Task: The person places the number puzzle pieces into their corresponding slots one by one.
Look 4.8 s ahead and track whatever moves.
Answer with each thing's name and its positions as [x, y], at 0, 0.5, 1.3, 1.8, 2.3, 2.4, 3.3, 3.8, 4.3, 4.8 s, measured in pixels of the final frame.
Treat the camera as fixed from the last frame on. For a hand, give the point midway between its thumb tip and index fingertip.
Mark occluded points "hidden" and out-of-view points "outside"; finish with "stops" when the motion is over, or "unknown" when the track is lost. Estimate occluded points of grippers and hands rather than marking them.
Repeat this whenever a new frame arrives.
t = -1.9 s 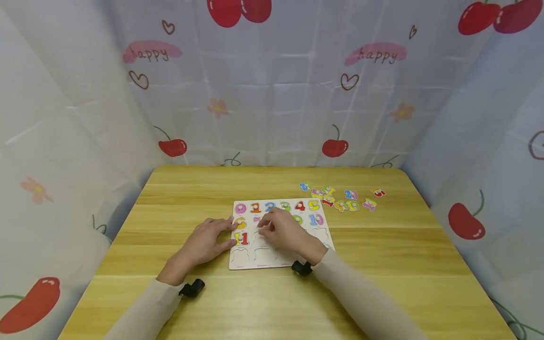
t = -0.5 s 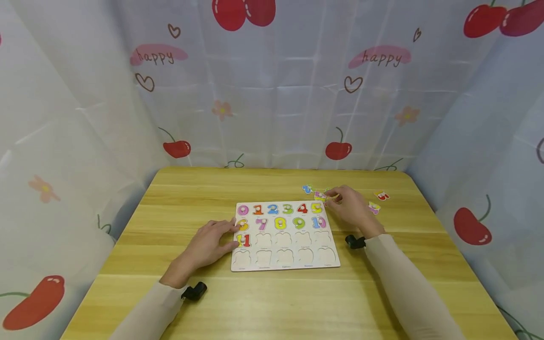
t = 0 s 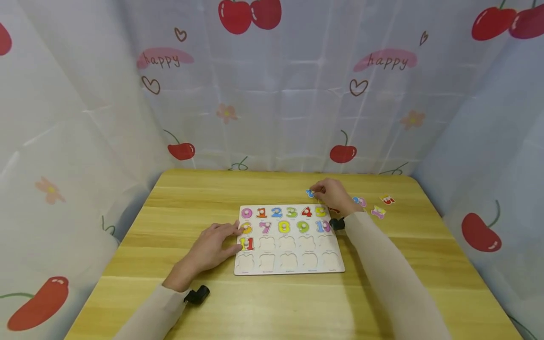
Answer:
green and blue number 12 puzzle piece: [311, 193] [314, 187] [305, 204] [276, 235] [266, 246] stops
right hand: [315, 192] [316, 187] [303, 205] [274, 231] [267, 245] [267, 245] [269, 245] [289, 234] [321, 221] [353, 211]

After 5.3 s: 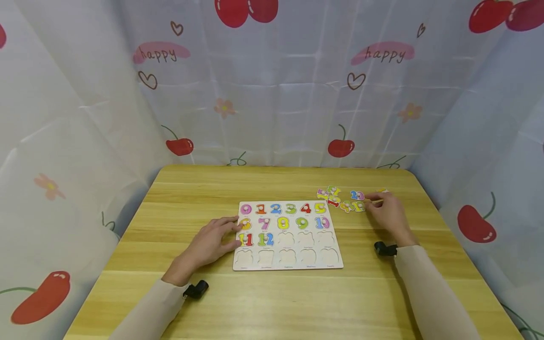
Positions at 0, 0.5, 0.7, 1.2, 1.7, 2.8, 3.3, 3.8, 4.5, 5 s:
yellow and green number 13 puzzle piece: [334, 191] [334, 191] [334, 191] [334, 191] [334, 191] [299, 230] [285, 239] stops
right hand: [368, 201] [364, 202] [362, 200] [344, 192] [337, 190] [299, 228] [284, 239] [288, 239] [294, 237] [317, 222]

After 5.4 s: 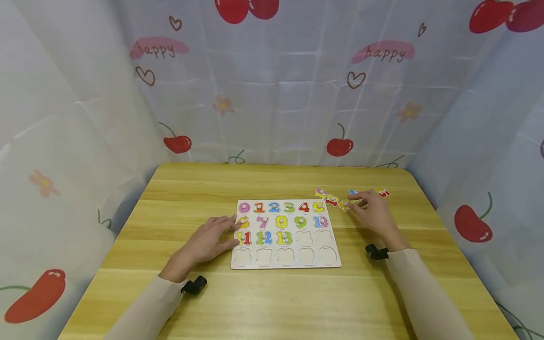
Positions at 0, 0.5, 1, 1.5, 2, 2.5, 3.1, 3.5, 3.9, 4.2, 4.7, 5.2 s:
pink and yellow number 14 puzzle piece: [373, 205] [372, 206] [370, 205] [336, 216] [309, 237] [302, 237] stops
right hand: [350, 202] [372, 204] [370, 203] [339, 216] [311, 237] [303, 239] [306, 237] [326, 222] [348, 206] [372, 193] [383, 192] [383, 197]

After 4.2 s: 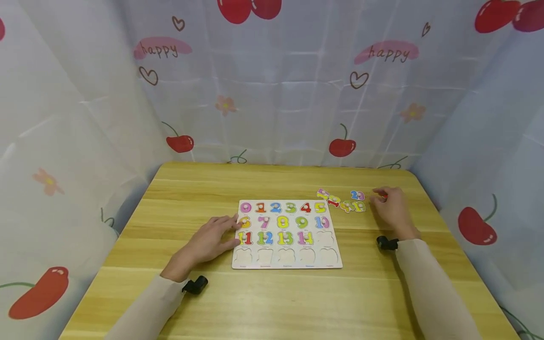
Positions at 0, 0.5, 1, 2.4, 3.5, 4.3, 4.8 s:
yellow and red number 15 puzzle piece: [386, 194] [387, 194] [382, 198] [329, 236] [323, 240] stops
right hand: [374, 194] [385, 193] [386, 197] [335, 238] [328, 241] [348, 208] [349, 207]

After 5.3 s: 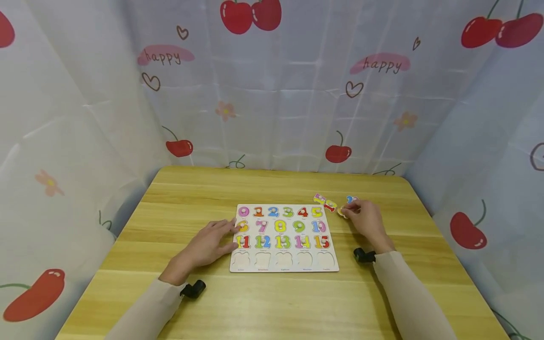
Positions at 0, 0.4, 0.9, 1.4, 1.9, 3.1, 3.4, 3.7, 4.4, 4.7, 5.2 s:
green and orange number 16 puzzle piece: [343, 211] [341, 210] [295, 230] [247, 257] [240, 260] stops
right hand: [345, 210] [334, 212] [292, 230] [250, 253] [242, 259] [273, 226] [297, 205] [313, 196] [322, 197] stops

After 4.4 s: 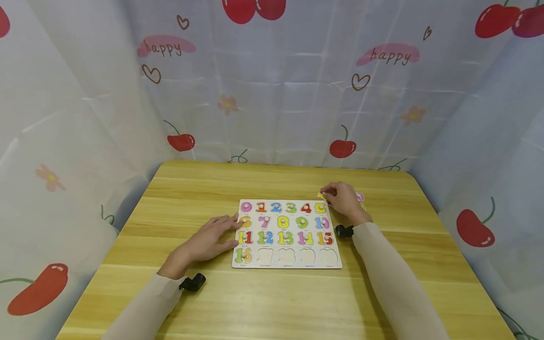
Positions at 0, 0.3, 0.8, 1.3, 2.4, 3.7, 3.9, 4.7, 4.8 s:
yellow and pink number 17 puzzle piece: [322, 195] [323, 195] [321, 192] [303, 214] [264, 255] stops
right hand: [325, 193] [327, 193] [324, 190] [304, 215] [266, 256] [308, 216] [322, 204] [335, 203] [336, 203]

